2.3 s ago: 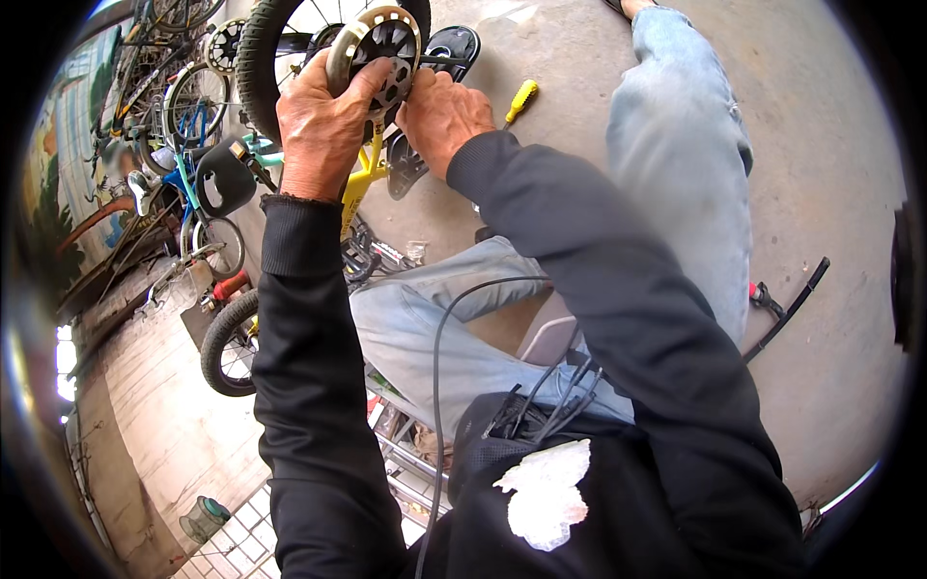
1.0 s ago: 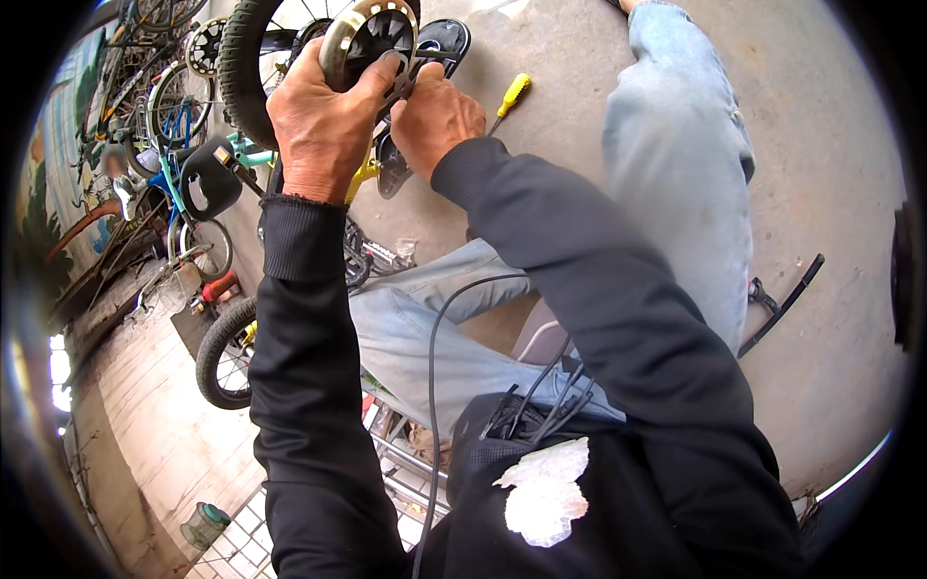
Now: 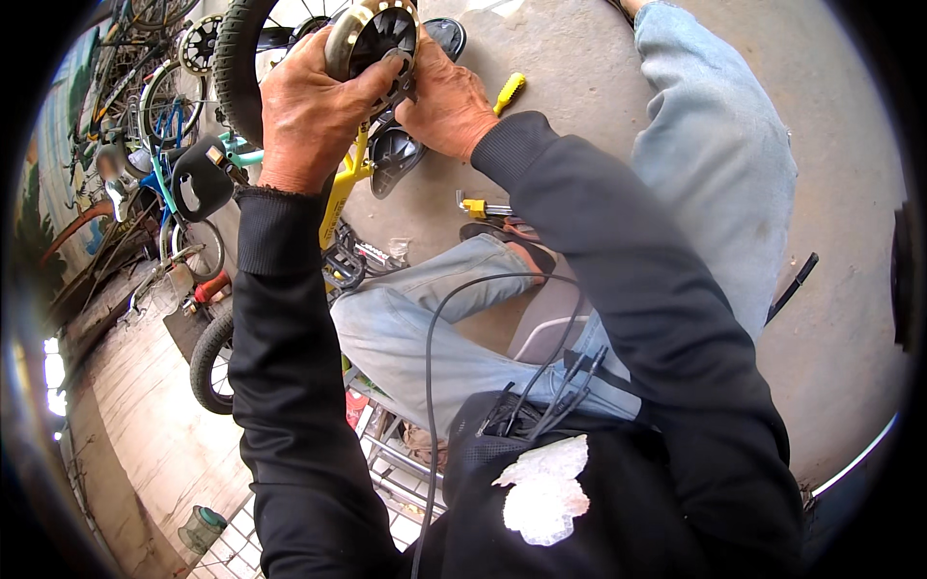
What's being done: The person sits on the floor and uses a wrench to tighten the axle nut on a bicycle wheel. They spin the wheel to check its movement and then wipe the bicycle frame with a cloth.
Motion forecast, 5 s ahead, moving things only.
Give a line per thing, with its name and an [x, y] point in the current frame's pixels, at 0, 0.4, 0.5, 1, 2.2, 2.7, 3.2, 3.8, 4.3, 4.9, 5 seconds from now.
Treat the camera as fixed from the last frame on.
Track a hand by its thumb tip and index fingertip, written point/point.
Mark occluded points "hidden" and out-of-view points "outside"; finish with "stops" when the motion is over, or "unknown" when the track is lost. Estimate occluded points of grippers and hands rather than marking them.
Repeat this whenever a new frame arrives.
flat multi-hole metal wrench: [401, 75] [405, 60] [403, 62] [417, 49] [432, 40] [436, 29] outside [396, 97] [367, 107] [359, 98] [358, 98]
left hand: [393, 65]/[370, 33] [393, 68]/[369, 40] [392, 71]/[368, 43] [325, 32]/[354, 37] [356, 42]/[373, 31] [352, 38]/[373, 40] stops
right hand: [410, 97]/[410, 21] [422, 69]/[408, 16] [422, 63]/[409, 12] [441, 31]/outside [446, 34]/[455, 11] outside [484, 28]/[496, 28] [371, 170]/[390, 181] [311, 165]/[333, 180] [289, 137]/[321, 180] [288, 136]/[323, 180]

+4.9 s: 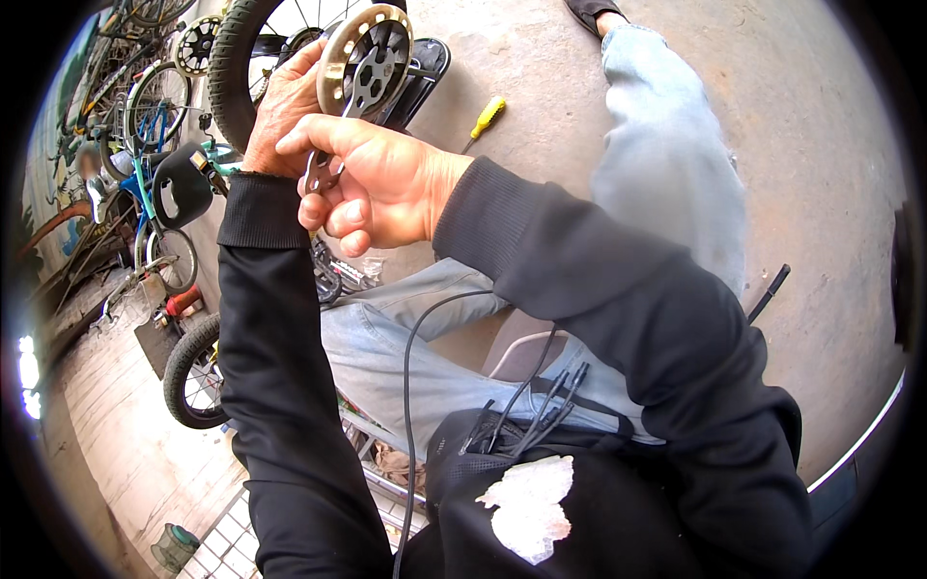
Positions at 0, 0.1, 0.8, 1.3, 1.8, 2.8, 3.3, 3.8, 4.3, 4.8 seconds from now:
flat multi-hole metal wrench: [353, 109] [353, 109] [355, 113] [381, 115] [419, 44] [384, 116] [367, 110] [359, 111] [363, 121] [399, 89]
right hand: [283, 141]/[311, 187] [283, 140]/[313, 187] [293, 152]/[313, 190] [344, 168]/[363, 186] [449, 14]/[461, 11] [345, 153]/[358, 195] [311, 140]/[325, 180] [301, 147]/[320, 187] [316, 164]/[333, 194] [396, 114]/[421, 104]

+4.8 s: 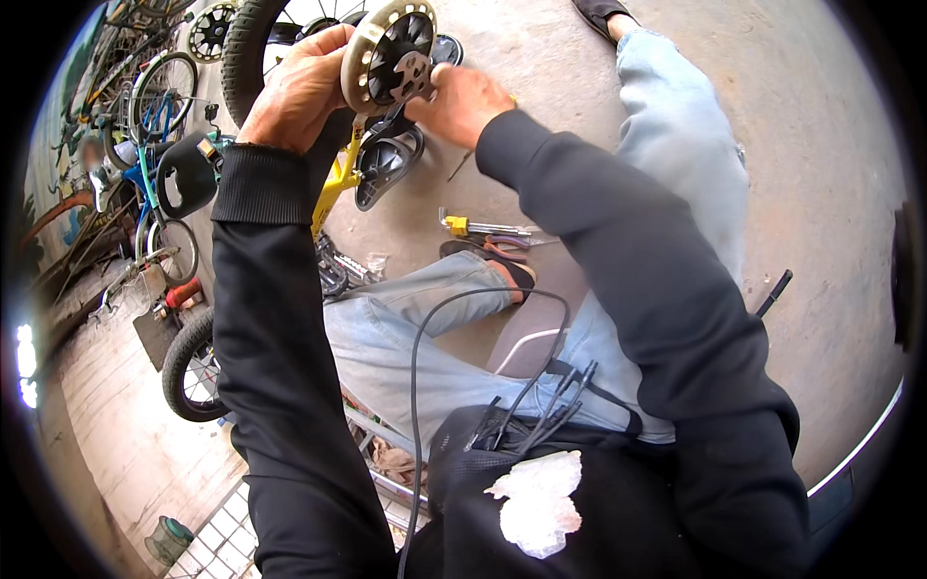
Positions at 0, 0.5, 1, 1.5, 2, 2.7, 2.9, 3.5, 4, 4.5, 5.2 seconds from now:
flat multi-hole metal wrench: [416, 81] [446, 49] outside [476, 41] [477, 43] [481, 31] [502, 48] [426, 109] [421, 88] [420, 108] [379, 95]
small training wheel with black hub: [390, 55] [393, 51] [406, 49] [409, 46] [408, 47] [411, 46] [415, 48] [403, 52] stops
right hand: [412, 106]/[436, 97] [485, 26]/[485, 12] [483, 22]/[492, 33] [438, 36]/[426, 74] [437, 32]/[425, 63] [435, 34]/[438, 65] [456, 57]/[466, 82] [401, 121]/[402, 140] [404, 103]/[407, 114] [388, 147]/[411, 144] [334, 107]/[333, 153]

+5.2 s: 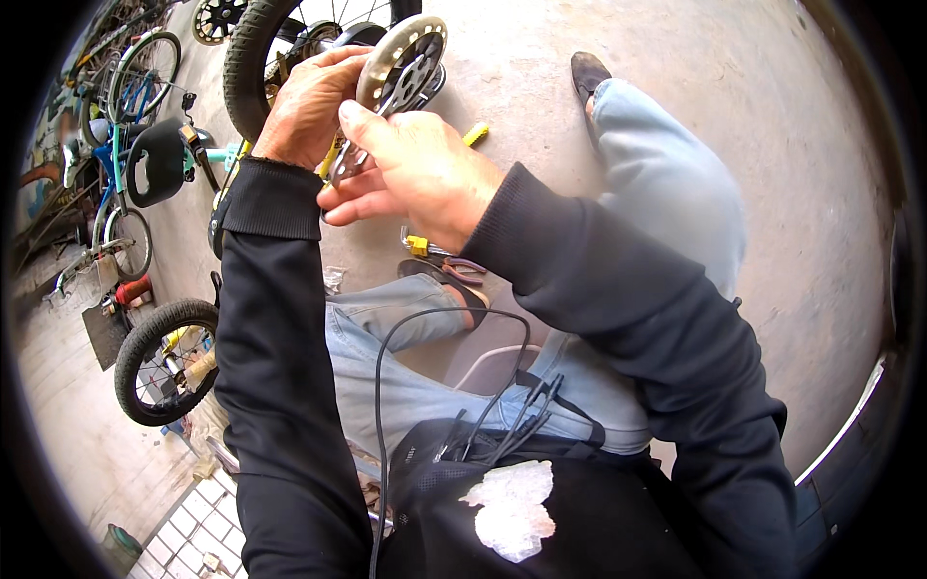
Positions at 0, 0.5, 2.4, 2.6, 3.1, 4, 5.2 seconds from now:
flat multi-hole metal wrench: [388, 107] [380, 117] [450, 48] [451, 49] [448, 45] [480, 103] [394, 124]
right hand: [348, 110]/[334, 155] [342, 127]/[341, 167] [477, 17]/[477, 11] [487, 22]/[485, 22] [466, 14]/[477, 6] [501, 118]/[497, 138] [409, 124]/[380, 163]

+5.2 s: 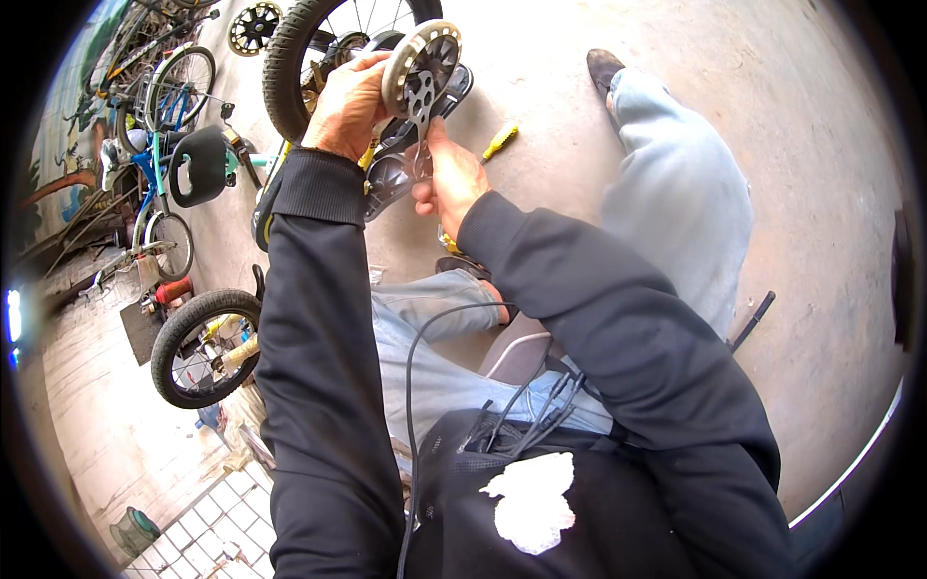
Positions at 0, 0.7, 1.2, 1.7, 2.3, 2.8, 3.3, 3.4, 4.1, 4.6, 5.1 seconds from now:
flat multi-hole metal wrench: [422, 119] [436, 119] [415, 109] [414, 109] [417, 110] [416, 111] [436, 101] [437, 97] [511, 28] [445, 103] [417, 93]
right hand: [436, 118]/[411, 157] [402, 139]/[424, 151] [390, 107]/[384, 173] [377, 111]/[382, 170] [378, 129]/[401, 159] [380, 137]/[403, 162] [415, 136]/[434, 139] [422, 125]/[446, 132] [500, 57]/[521, 49] [431, 115]/[433, 150] [397, 89]/[383, 144]

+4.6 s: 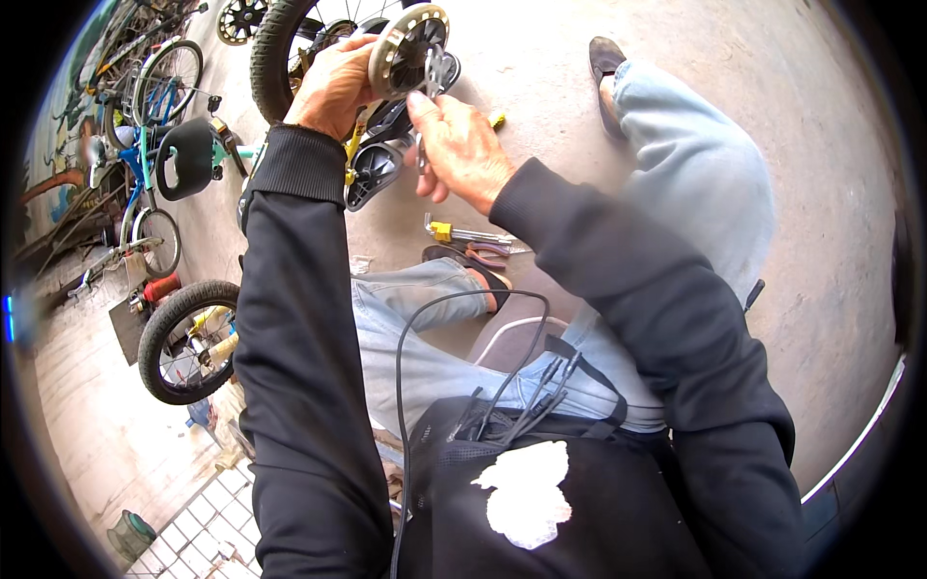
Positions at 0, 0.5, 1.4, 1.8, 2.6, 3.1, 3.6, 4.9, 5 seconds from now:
flat multi-hole metal wrench: [432, 87] [404, 76] [413, 84] [432, 68] [464, 104] [405, 84] [394, 72] [421, 74] [420, 80]
right hand: [418, 98]/[419, 135] [383, 72]/[369, 128] [402, 119]/[425, 115] [449, 76]/[460, 64] [449, 124]/[466, 123] [390, 77]/[389, 112] [384, 71]/[379, 114] [423, 95]/[443, 90] [408, 105]/[424, 99]

